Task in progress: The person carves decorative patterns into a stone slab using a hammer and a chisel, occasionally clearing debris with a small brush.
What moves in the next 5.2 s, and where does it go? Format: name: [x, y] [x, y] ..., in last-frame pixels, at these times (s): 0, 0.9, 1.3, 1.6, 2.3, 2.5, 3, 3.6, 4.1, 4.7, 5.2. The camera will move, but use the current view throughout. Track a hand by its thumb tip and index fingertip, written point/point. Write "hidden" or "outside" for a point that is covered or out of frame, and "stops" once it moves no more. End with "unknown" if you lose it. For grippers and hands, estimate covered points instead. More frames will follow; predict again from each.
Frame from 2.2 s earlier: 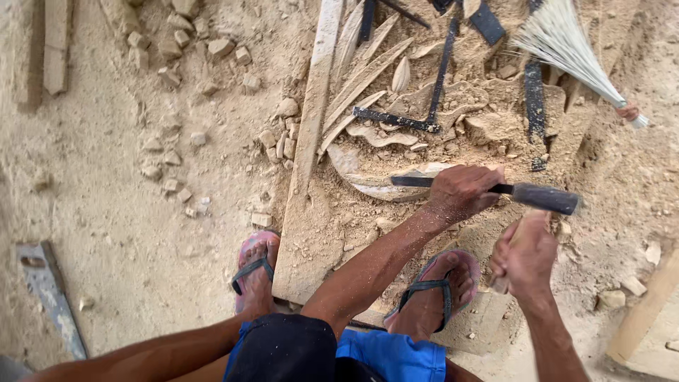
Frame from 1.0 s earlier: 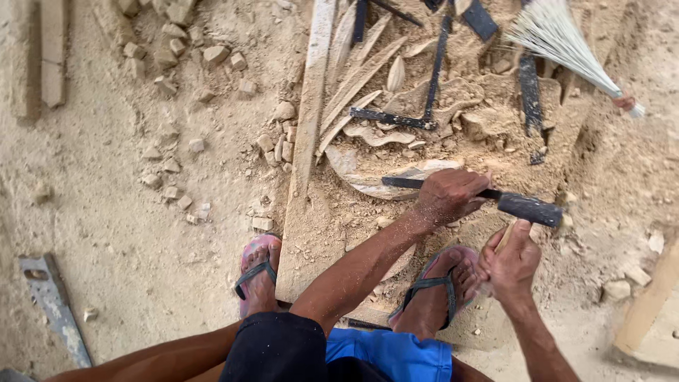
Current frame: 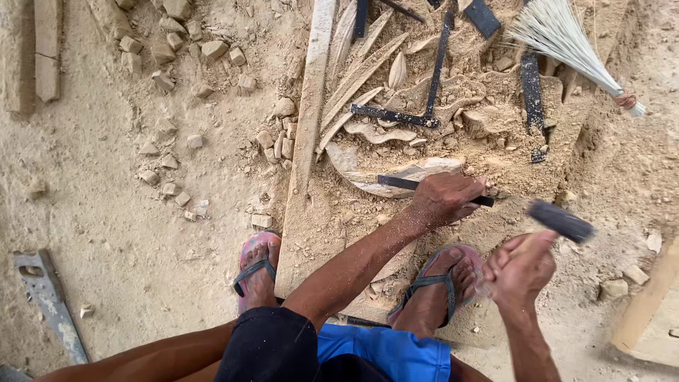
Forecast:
small hammer with black head and wooden handle: [547, 235] [545, 247] [503, 246] [493, 244] [497, 252] [489, 233] [509, 191] [573, 178] [627, 318] [534, 261] [492, 254]
flat black steel chisel: [435, 191] [426, 195] [428, 198] [422, 198] [414, 215] [393, 200] [62, 224] [357, 180] [431, 219] [428, 196] [425, 204]
left hand: [487, 203]/[482, 195] [480, 212]/[477, 207] [479, 224]/[485, 213] [472, 219]/[469, 211] [458, 223]/[458, 227] [461, 219]/[443, 210] [210, 215]/[208, 204] [412, 204]/[396, 209] [477, 259]/[459, 247] [486, 219]/[471, 215] [463, 239]/[462, 234]
right hand: [546, 239]/[509, 255] [540, 252]/[497, 265] [524, 255]/[480, 269] [511, 254]/[472, 269] [491, 257]/[474, 283] [476, 246]/[468, 268] [477, 208]/[482, 217] [546, 197]/[556, 228] [602, 325]/[607, 340] [543, 268]/[496, 267] [503, 257]/[465, 268]

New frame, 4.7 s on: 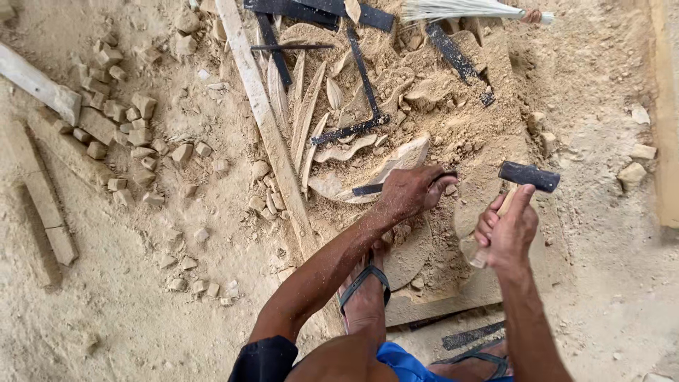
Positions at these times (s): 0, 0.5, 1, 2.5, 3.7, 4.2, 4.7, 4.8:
small hammer with black head and wooden handle: [521, 191] [483, 203] [474, 218] [471, 249] [447, 270] [471, 242] [483, 214] [478, 208]
flat black steel chisel: [404, 183] [399, 191] [399, 198] [388, 211] [379, 221] [405, 211] [406, 194] [402, 194]
left hand: [460, 176]/[449, 179] [444, 204]/[443, 200] [446, 206]/[434, 208] [429, 233]/[422, 232] [411, 255]/[411, 244] [454, 234]/[442, 230] [453, 201]/[445, 199] [453, 204]/[445, 203]
right hand: [531, 193]/[494, 213] [493, 201]/[468, 228] [488, 215]/[460, 238] [468, 249]/[443, 267] [449, 269]/[426, 285] [473, 245]/[444, 263] [499, 215]/[463, 232] [490, 209]/[458, 230]

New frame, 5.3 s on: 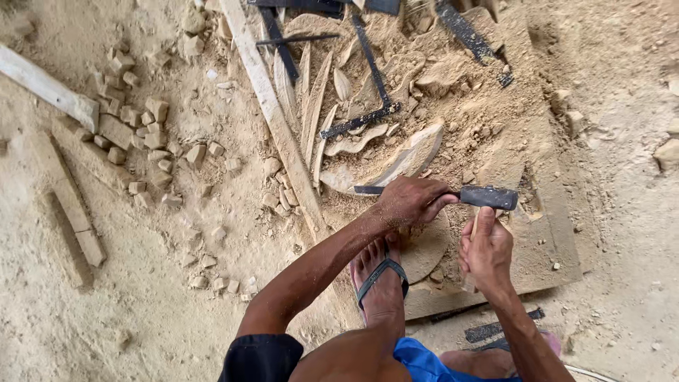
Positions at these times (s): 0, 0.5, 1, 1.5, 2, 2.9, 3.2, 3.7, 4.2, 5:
small hammer with black head and wooden handle: [485, 211] [471, 238] [455, 240] outside outside [626, 111] [613, 112] [533, 123] [522, 138] [568, 160]
flat black steel chisel: [406, 192] [401, 204] [388, 206] [390, 159] [434, 29] outside [426, 46] [373, 168] [366, 167] [462, 141]
small white straw brush: hidden hidden hidden outside outside outside [478, 18] [411, 145] [405, 120] [247, 74]
left hand: [460, 203]/[447, 203] [443, 227]/[440, 221] [431, 228]/[428, 225] [431, 179]/[431, 166] [473, 39]/[485, 31] outside [467, 16]/[468, 30] [409, 163]/[419, 150] [400, 165]/[401, 140] [514, 139]/[515, 114]
right hand: [498, 211]/[467, 235] [484, 239]/[454, 255] [456, 242]/[440, 268] [659, 296]/outside outside [610, 117]/[608, 152] [593, 119]/[593, 147] [516, 139]/[528, 166] [511, 154]/[524, 177] [549, 169]/[547, 188]

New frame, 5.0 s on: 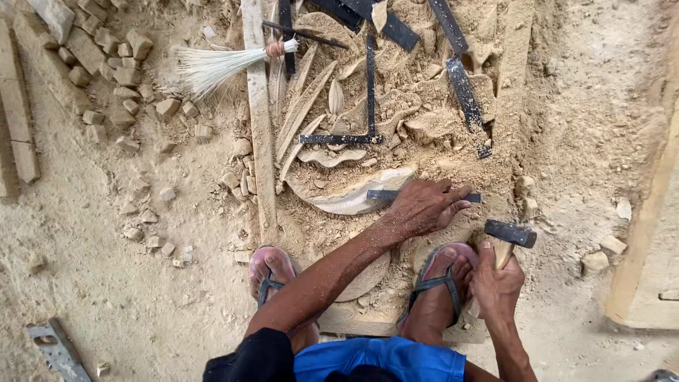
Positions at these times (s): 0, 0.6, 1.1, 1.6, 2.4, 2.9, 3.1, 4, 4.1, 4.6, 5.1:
small hammer with black head and wooden handle: [505, 246] [507, 240] [535, 239] [526, 222] [524, 206] [517, 215] [545, 215] [510, 215] [526, 213] [527, 199] [519, 202]
flat black steel chisel: [423, 196] [443, 191] [440, 191] [436, 190] [436, 185] [434, 187] [434, 187] [429, 188] [431, 187] [431, 180] [428, 174]
left hand: [467, 212]/[475, 191] [489, 208]/[497, 179] [486, 205]/[492, 178] [480, 206]/[486, 188] [477, 197]/[487, 180] [479, 201]/[485, 187] [474, 202]/[482, 188] [467, 205]/[475, 193] [465, 205]/[474, 192] [458, 193]/[473, 181] [464, 185]/[481, 171]
right hand: [487, 247]/[480, 263] [505, 240]/[483, 255] [539, 240]/[504, 250] [529, 222]/[502, 241] [530, 210]/[503, 228] [527, 217]/[490, 236] [550, 221]/[507, 231] [520, 218]/[484, 236] [537, 217]/[498, 233] [538, 200]/[499, 219] [525, 204]/[491, 226]

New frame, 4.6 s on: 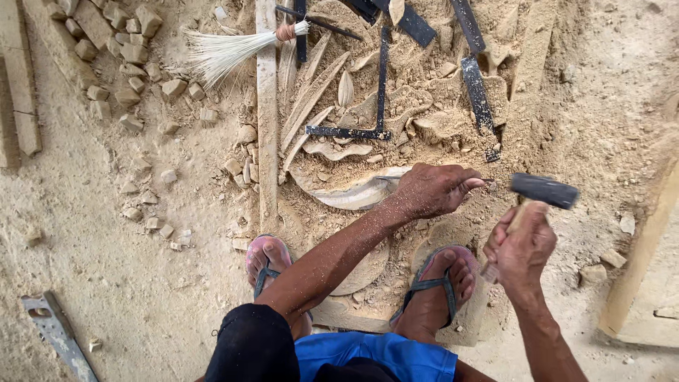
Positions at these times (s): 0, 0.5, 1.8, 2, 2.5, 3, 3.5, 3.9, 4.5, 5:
small hammer with black head and wooden handle: [534, 206] [525, 208] [597, 212] [522, 199] [551, 202] [556, 181] [536, 173] [506, 179] [538, 243] [523, 236]
flat black steel chisel: [436, 180] [434, 174] [436, 180] [432, 179] [434, 178] [429, 171] [422, 165] [420, 165] [459, 203] [447, 183]
left hand: [463, 195]/[479, 184] [470, 188]/[488, 175] [481, 191]/[479, 191] [478, 186]/[469, 189] [464, 189]/[481, 182] [464, 177]/[468, 180] [462, 166]/[470, 162] [461, 166]/[461, 167] [517, 216]/[509, 216] [490, 188]/[481, 189]
right hand: [544, 208]/[503, 224] [531, 211]/[494, 231] [616, 221]/[559, 224] [529, 202]/[498, 224] [550, 204]/[513, 218] [563, 185]/[521, 204] [540, 171]/[507, 194] [504, 180]/[486, 210] [516, 239]/[513, 258] [504, 232]/[500, 259]

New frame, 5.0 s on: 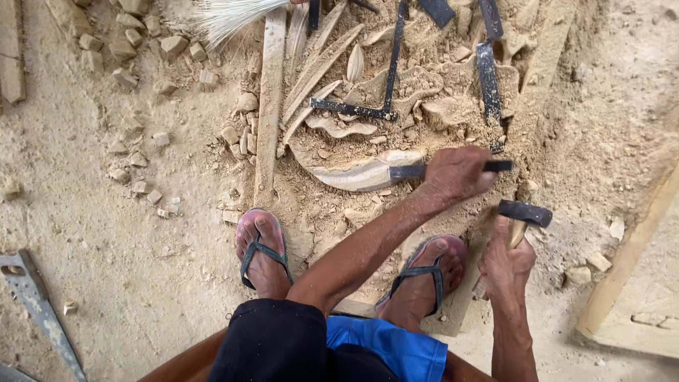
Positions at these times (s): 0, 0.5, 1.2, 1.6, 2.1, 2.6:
small hammer with black head and wooden handle: [520, 227] [538, 217] [527, 215] [516, 170] [508, 172] [517, 181]
flat black steel chisel: [450, 169] [454, 165] [444, 159] [432, 157] [426, 160] [415, 166]
left hand: [494, 176]/[483, 177] [524, 180]/[513, 163] [491, 163]/[484, 163] [477, 166]/[489, 145] [467, 156]/[462, 156] [467, 177]/[466, 177]
right hand: [501, 222]/[495, 249] [523, 215]/[519, 226] [514, 206]/[508, 233] [531, 168]/[499, 191] [525, 173]/[488, 199] [530, 185]/[492, 198]

